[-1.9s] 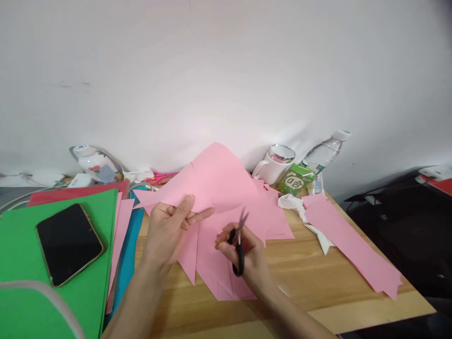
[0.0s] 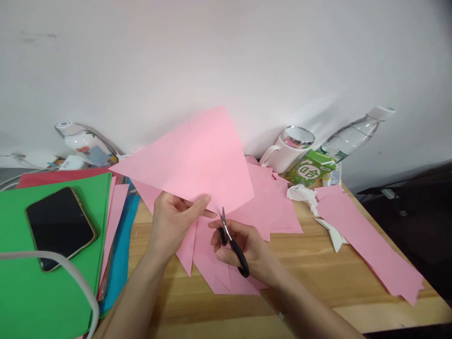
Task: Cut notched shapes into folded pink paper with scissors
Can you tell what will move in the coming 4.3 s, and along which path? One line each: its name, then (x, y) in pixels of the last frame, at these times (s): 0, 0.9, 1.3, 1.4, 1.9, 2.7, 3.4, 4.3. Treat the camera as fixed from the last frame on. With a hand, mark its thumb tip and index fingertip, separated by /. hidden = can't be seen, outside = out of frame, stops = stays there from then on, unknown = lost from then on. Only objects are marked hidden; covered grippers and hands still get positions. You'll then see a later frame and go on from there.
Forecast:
large pink paper sheet: (199, 163) (200, 163) (200, 165) (200, 165) (201, 165) (205, 168) (208, 169) (209, 169)
left hand: (210, 197)/(208, 200) (212, 198)/(208, 195) (212, 197)/(207, 194) (212, 197)/(208, 196) (211, 197)/(209, 203) (212, 207)/(209, 207) (214, 206)/(212, 209) (219, 209)/(217, 211)
right hand: (215, 258)/(211, 230) (215, 257)/(212, 232) (213, 257)/(212, 234) (213, 257)/(213, 235) (214, 253)/(213, 238) (212, 259)/(215, 236) (211, 258)/(215, 238) (213, 258)/(228, 240)

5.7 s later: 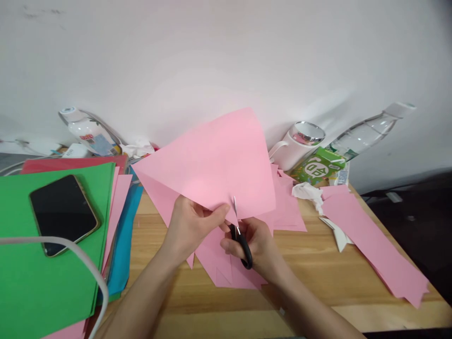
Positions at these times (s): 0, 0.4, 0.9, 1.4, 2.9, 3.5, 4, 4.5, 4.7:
large pink paper sheet: (218, 165) (217, 167) (201, 162) (202, 161) (204, 161) (205, 165) stops
left hand: (228, 208)/(227, 215) (226, 200)/(222, 203) (218, 196)/(213, 203) (218, 197)/(212, 203) (221, 201)/(219, 205) (222, 204)/(216, 198) (224, 204)/(219, 205) (223, 204)/(221, 211) (224, 204)/(221, 209)
right hand: (218, 249)/(232, 237) (217, 248)/(232, 238) (221, 263)/(220, 230) (221, 248)/(223, 230) (219, 249)/(227, 228) (220, 245)/(229, 237) (220, 245)/(226, 238) (219, 242)/(237, 242) (219, 243)/(237, 239)

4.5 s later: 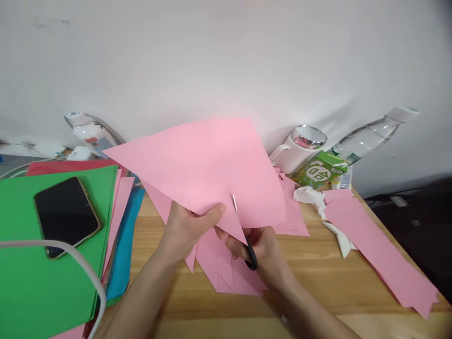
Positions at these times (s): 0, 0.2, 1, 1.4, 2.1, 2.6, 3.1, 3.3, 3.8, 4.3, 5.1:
left hand: (225, 207)/(223, 215) (225, 208)/(223, 213) (227, 209)/(224, 216) (228, 209)/(225, 217) (226, 204)/(222, 202) (221, 201)/(213, 194) unknown
right hand: (221, 246)/(238, 246) (221, 247)/(238, 243) (223, 245)/(231, 231) (222, 242)/(227, 215) (224, 239)/(226, 225) (228, 240)/(228, 214) (229, 239)/(229, 205) (228, 240)/(231, 210) (226, 241)/(229, 224) (228, 241)/(233, 207) (229, 237)/(232, 238)

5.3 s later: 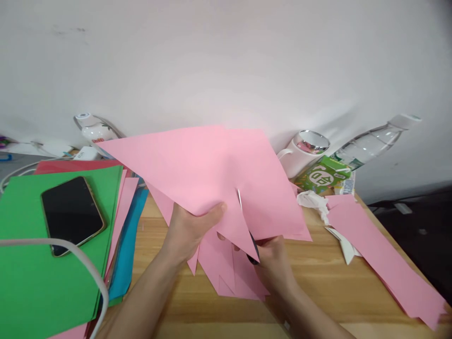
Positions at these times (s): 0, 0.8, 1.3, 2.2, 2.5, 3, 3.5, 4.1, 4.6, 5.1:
large pink paper sheet: (210, 174) (166, 154) (167, 155) (192, 173) (206, 178) (206, 182) (204, 182) (210, 184) (212, 184) (214, 185)
black-handled scissors: (249, 231) (240, 236) (248, 232) (243, 239) (246, 237) (249, 240) (248, 239) (245, 238) stops
left hand: (227, 204)/(220, 200) (211, 192)/(202, 183) (209, 189)/(197, 175) (224, 212)/(215, 204) (229, 217)/(224, 211) (227, 219)/(219, 223) (227, 218)/(220, 224) (226, 214)/(214, 210) (227, 215)/(216, 211) (228, 217)/(218, 212)
right hand: (232, 237)/(237, 243) (228, 246)/(228, 231) (252, 251)/(229, 219) (227, 259)/(222, 230) (225, 254)/(226, 225) (221, 260)/(228, 232) (221, 257)/(227, 228) (221, 257)/(226, 227) (221, 254)/(225, 229) (221, 252)/(225, 230)

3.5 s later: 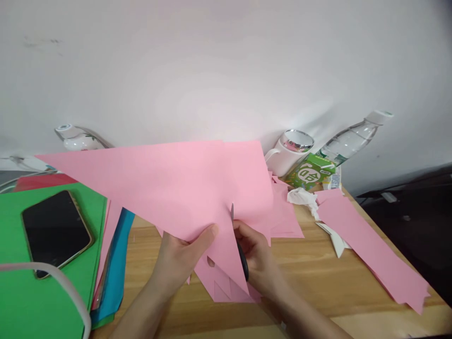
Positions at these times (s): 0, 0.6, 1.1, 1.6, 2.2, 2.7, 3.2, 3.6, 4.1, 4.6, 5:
large pink paper sheet: (192, 189) (199, 191) (200, 191) (203, 192) (206, 195) (206, 195) (208, 198) (211, 199) (211, 199) (216, 198) (208, 195)
left hand: (216, 225)/(211, 232) (216, 221)/(205, 217) (217, 222)/(206, 218) (217, 224)/(208, 218) (221, 226)/(213, 216) (222, 225)/(212, 220) (226, 228)/(217, 224) (227, 230)/(219, 228) (227, 230)/(220, 229) (220, 221)/(214, 216) (214, 216)/(207, 212)
right hand: (213, 266)/(218, 235) (212, 265)/(217, 234) (212, 262)/(216, 235) (213, 260)/(217, 236) (214, 259)/(219, 238) (216, 258)/(219, 237) (216, 254)/(221, 233) (217, 254)/(222, 231) (216, 255)/(224, 234) (219, 250)/(226, 238) (219, 249)/(223, 235)

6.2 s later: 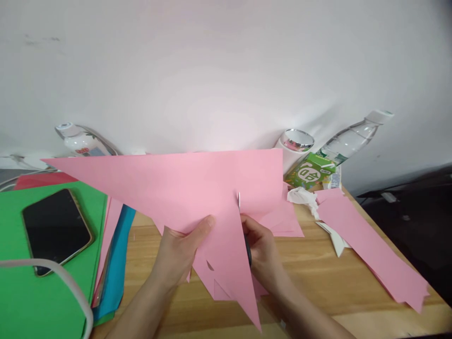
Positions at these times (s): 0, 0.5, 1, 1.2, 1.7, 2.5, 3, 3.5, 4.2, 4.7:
large pink paper sheet: (198, 197) (203, 198) (203, 198) (203, 199) (199, 200) (200, 201) (204, 201) (206, 202) (207, 202) (213, 205)
black-handled scissors: (244, 233) (247, 233) (246, 231) (247, 231) (248, 231) (250, 228) (252, 226) (253, 226) (253, 225) (257, 225)
left hand: (217, 218)/(214, 221) (218, 222)/(214, 222) (219, 222)/(213, 234) (219, 221)/(214, 228) (213, 213)/(211, 212) (214, 218)/(209, 224) (215, 221)/(208, 240) (216, 223)/(208, 243) (215, 223)/(208, 240) (220, 223)/(212, 233)
right hand: (221, 246)/(226, 231) (222, 244)/(227, 221) (222, 243)/(229, 226) (222, 243)/(229, 229) (223, 243)/(230, 227) (226, 237)/(231, 223) (229, 233)/(232, 213) (230, 232)/(234, 217) (230, 231)/(235, 220) (235, 228)/(239, 213)

